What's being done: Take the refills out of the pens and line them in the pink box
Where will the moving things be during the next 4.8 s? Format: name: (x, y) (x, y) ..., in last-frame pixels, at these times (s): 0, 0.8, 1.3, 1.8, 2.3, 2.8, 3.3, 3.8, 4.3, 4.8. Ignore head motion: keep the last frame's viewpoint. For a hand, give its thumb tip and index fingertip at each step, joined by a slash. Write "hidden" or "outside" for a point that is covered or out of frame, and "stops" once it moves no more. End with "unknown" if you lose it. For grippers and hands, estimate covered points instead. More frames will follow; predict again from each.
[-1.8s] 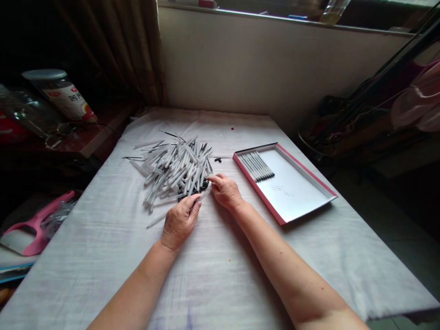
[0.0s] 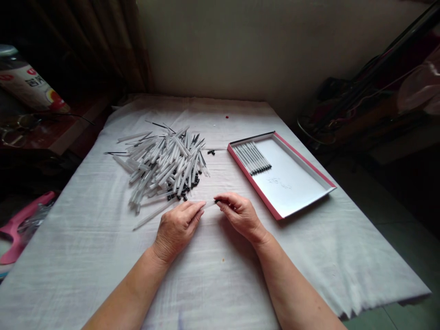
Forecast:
translucent white pen: (205, 206) (206, 209) (207, 206) (208, 202) (210, 201) (211, 202) (208, 201) (208, 202) (216, 196) (216, 193)
small black pen plug: (216, 201) (218, 205) (225, 200) (227, 196) (230, 194) (230, 194) (230, 194) (228, 195) hidden hidden
left hand: (202, 212)/(206, 203) (203, 214)/(209, 205) (201, 212)/(202, 204) (196, 208)/(195, 207) (195, 206)/(195, 214) (198, 208)/(196, 212) (197, 209)/(196, 208) (197, 208)/(196, 207) (171, 195)/(173, 193) (160, 192)/(161, 191)
right hand: (218, 203)/(213, 201) (219, 203)/(220, 212) (225, 200)/(222, 199) (228, 197)/(226, 198) (231, 195)/(228, 193) (232, 194)/(229, 192) (232, 194)/(229, 192) (229, 194)/(227, 192) (230, 193)/(232, 194) (231, 191)/(230, 192)

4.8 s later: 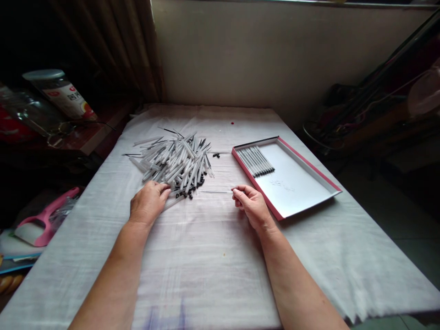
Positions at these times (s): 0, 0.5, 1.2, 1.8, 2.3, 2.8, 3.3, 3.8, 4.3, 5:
translucent white pen: (219, 192) (218, 192) (218, 191) (212, 194) (211, 195) (214, 203) (212, 201) (275, 150) (264, 154) (266, 155)
left hand: (168, 189)/(169, 189) (169, 192)/(169, 192) (178, 196)/(178, 193) (186, 196)/(189, 191) (188, 198)/(192, 193) (201, 204)/(203, 202) (200, 200)/(202, 197) (182, 209)/(187, 193) (182, 192)/(184, 180) (182, 192)/(183, 181)
right hand: (233, 189)/(232, 191) (232, 190)/(231, 191) (233, 189)/(231, 191) (231, 192)/(228, 192) (231, 192)/(227, 192) (225, 206)/(222, 205) (222, 204)/(217, 205) (280, 157)/(279, 156) (270, 160)/(268, 158) (272, 161)/(270, 157)

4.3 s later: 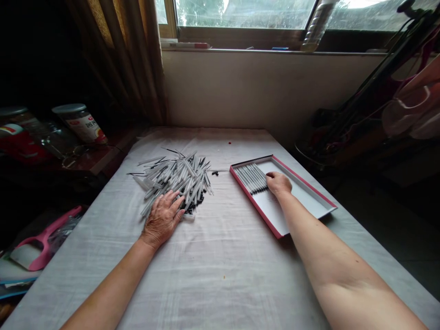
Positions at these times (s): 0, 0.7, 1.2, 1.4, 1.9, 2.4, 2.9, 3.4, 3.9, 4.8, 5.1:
translucent white pen: hidden hidden hidden hidden (169, 203) (165, 207) (184, 215) (188, 217) (191, 216) (193, 218) (191, 210)
thin black pen refill: hidden hidden hidden hidden hidden hidden (207, 189) (219, 193) (224, 203) hidden hidden
left hand: (183, 210)/(185, 198) (183, 210)/(184, 199) (178, 209)/(182, 201) (178, 209)/(181, 200) (183, 213)/(184, 199) (167, 211)/(172, 208) (187, 217)/(191, 210) (190, 220)/(195, 209) (190, 221)/(195, 211) (191, 222)/(194, 216) (187, 217)/(191, 211)
right hand: (267, 177)/(265, 175) (269, 178)/(267, 174) (197, 200)/(193, 198) (191, 201)/(191, 201) (198, 202)/(198, 201) (206, 205)/(203, 204) (209, 193)/(211, 191) (232, 196)/(232, 196) (243, 193)/(244, 194) (210, 212)/(205, 206) (209, 203)/(203, 194)

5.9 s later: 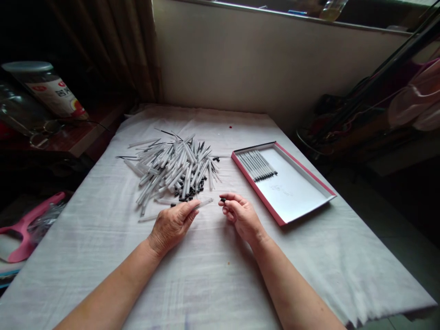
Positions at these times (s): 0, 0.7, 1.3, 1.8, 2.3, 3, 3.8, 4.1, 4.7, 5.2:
translucent white pen: (198, 206) (202, 208) (205, 210) (210, 203) (211, 203) (211, 203) (211, 204) (211, 204) (212, 204) (213, 209)
small black pen plug: (223, 200) (217, 204) (218, 208) (229, 198) (230, 199) (231, 200) (231, 200) (230, 202) (231, 201) hidden
right hand: (224, 201)/(220, 197) (218, 205)/(214, 202) (219, 204)/(216, 214) (230, 198)/(227, 195) (231, 197)/(228, 195) (232, 197)/(229, 198) (232, 199)/(230, 202) (231, 201)/(229, 202) (231, 201)/(231, 202) (225, 209)/(221, 201)

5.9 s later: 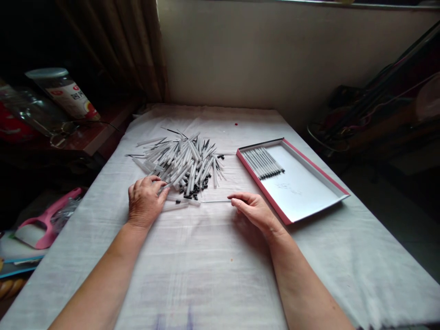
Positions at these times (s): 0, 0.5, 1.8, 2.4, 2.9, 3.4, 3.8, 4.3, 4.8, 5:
translucent white pen: (216, 202) (215, 197) (213, 204) (282, 153) (274, 157) stops
translucent white pen: hidden hidden hidden hidden hidden hidden (218, 170) (220, 178) (204, 198) (202, 194)
left hand: (166, 187)/(164, 185) (189, 200)/(191, 195) (198, 207)/(200, 204) (197, 203)/(200, 194) (196, 202)/(201, 194) (196, 202)/(200, 195) (195, 200)/(199, 197) (197, 202)/(201, 200) (197, 204)/(201, 195) (195, 202)/(198, 195)
right hand: (231, 201)/(227, 200) (232, 198)/(228, 197) (224, 207)/(218, 207) (288, 158)/(287, 158) (278, 160)/(276, 159) (278, 160)/(277, 156) (227, 172)/(227, 173) (227, 184)/(228, 185) (219, 194)/(215, 190) (223, 186)/(222, 183)

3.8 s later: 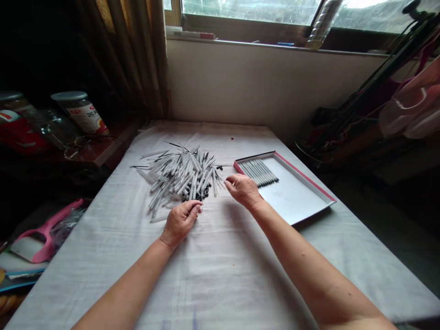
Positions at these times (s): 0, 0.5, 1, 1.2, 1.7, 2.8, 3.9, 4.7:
translucent white pen: (219, 180) (221, 187) (206, 205) (204, 201) (204, 203) (206, 206) (207, 207) (216, 211)
thin black pen refill: hidden hidden hidden (218, 184) (226, 187) hidden hidden hidden
left hand: (198, 207)/(202, 205) (200, 209)/(203, 207) (201, 211)/(204, 203) (198, 209)/(200, 202) (198, 210)/(200, 203) (201, 213)/(202, 206) (201, 213)/(205, 207) (203, 216)/(209, 210)
right hand: (226, 181)/(227, 182) (227, 192)/(228, 193) (221, 200)/(217, 198) (223, 194)/(222, 192) (240, 191)/(238, 191) (223, 199)/(219, 197) (231, 200)/(228, 197) (229, 206)/(227, 210)

